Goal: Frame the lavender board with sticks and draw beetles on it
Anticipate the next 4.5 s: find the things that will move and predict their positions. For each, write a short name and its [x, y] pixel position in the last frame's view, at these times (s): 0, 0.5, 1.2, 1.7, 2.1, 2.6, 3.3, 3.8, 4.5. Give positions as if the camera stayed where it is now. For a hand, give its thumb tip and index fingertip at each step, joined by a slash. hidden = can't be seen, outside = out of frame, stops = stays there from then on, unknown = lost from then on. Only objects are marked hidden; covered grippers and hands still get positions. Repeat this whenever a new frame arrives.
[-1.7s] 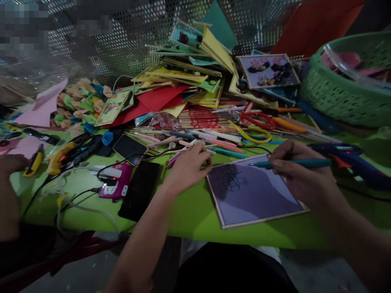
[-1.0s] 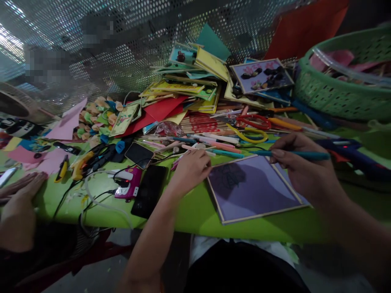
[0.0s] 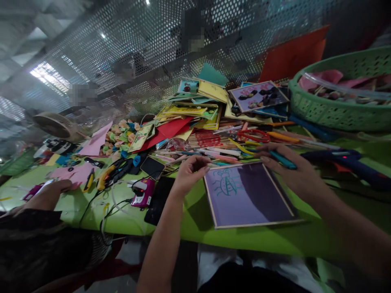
lavender board with stick frame: [249, 194] [242, 190] [253, 192] [255, 193] [255, 192] [255, 193] [254, 209] stops
teal marker pen: [280, 158] [284, 157] [292, 155] [294, 155] [293, 155] [295, 155] [297, 154] [301, 169] [285, 187]
left hand: [212, 168]/[208, 163] [206, 164]/[202, 160] [213, 169]/[210, 176] [215, 171]/[210, 179] [210, 176]/[215, 173] [211, 175]/[213, 177] [214, 187]/[203, 187] stops
right hand: [260, 158]/[259, 152] [262, 157]/[263, 152] [266, 157]/[272, 149] [266, 156]/[271, 149] [267, 157]/[274, 148] [266, 158]/[274, 149] [283, 146]/[272, 147] [281, 168]/[281, 162] [264, 186]/[276, 187]

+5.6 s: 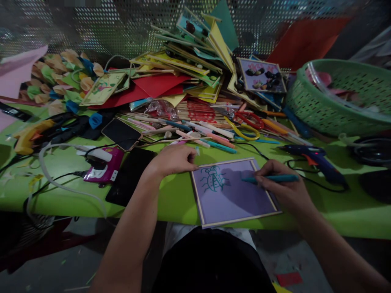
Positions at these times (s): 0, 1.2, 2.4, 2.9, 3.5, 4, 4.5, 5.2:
teal marker pen: [272, 179] [271, 178] [270, 173] [278, 175] [279, 175] [279, 176] [276, 173] [270, 176]
right hand: [252, 176]/[260, 179] [253, 177]/[260, 180] [252, 169]/[261, 173] [256, 171]/[266, 176] [257, 172]/[267, 176] [258, 172]/[268, 176] [258, 169]/[266, 171] [252, 172]/[261, 175]

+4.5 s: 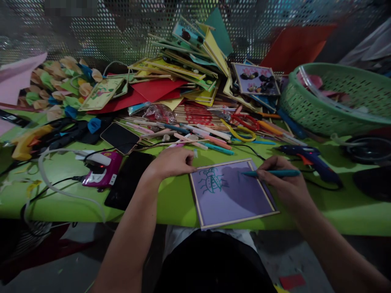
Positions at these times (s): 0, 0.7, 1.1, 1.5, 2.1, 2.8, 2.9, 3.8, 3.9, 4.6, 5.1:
teal marker pen: [272, 173] [266, 176] [268, 178] [267, 180] [275, 176] [270, 173] [269, 173] [266, 174] stops
right hand: [255, 170]/[262, 172] [249, 173]/[258, 176] [250, 177]/[258, 179] [250, 178]/[258, 181] [257, 173]/[265, 176] [253, 170]/[261, 173] [251, 171]/[260, 173] stops

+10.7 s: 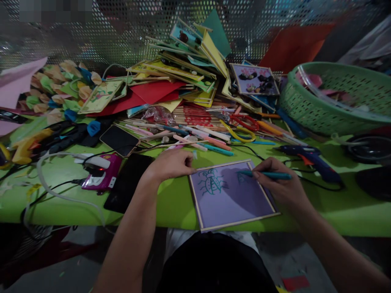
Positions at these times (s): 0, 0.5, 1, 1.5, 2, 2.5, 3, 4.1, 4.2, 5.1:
teal marker pen: [266, 174] [267, 174] [267, 174] [268, 174] [264, 175] [263, 176] [261, 176] [261, 181] [262, 181] [274, 175]
right hand: [250, 172]/[258, 174] [251, 171]/[259, 174] [250, 171]/[259, 174] [252, 172]/[259, 173] [248, 174]/[255, 174] [248, 174]/[255, 175] [247, 175]/[251, 176] [248, 180]/[254, 183] [248, 181]/[254, 183] [259, 171]/[264, 174]

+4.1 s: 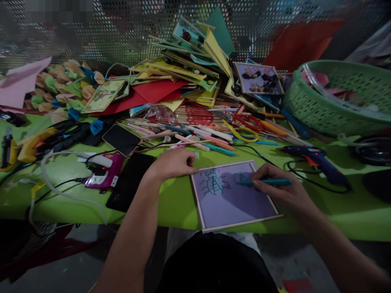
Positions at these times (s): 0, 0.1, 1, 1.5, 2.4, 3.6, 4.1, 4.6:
teal marker pen: [265, 182] [265, 182] [278, 176] [274, 175] [274, 176] [280, 182] stops
right hand: [251, 181]/[256, 184] [251, 181]/[257, 184] [262, 172]/[268, 175] [256, 172]/[263, 174] [257, 173]/[265, 177] [264, 179]/[272, 183] stops

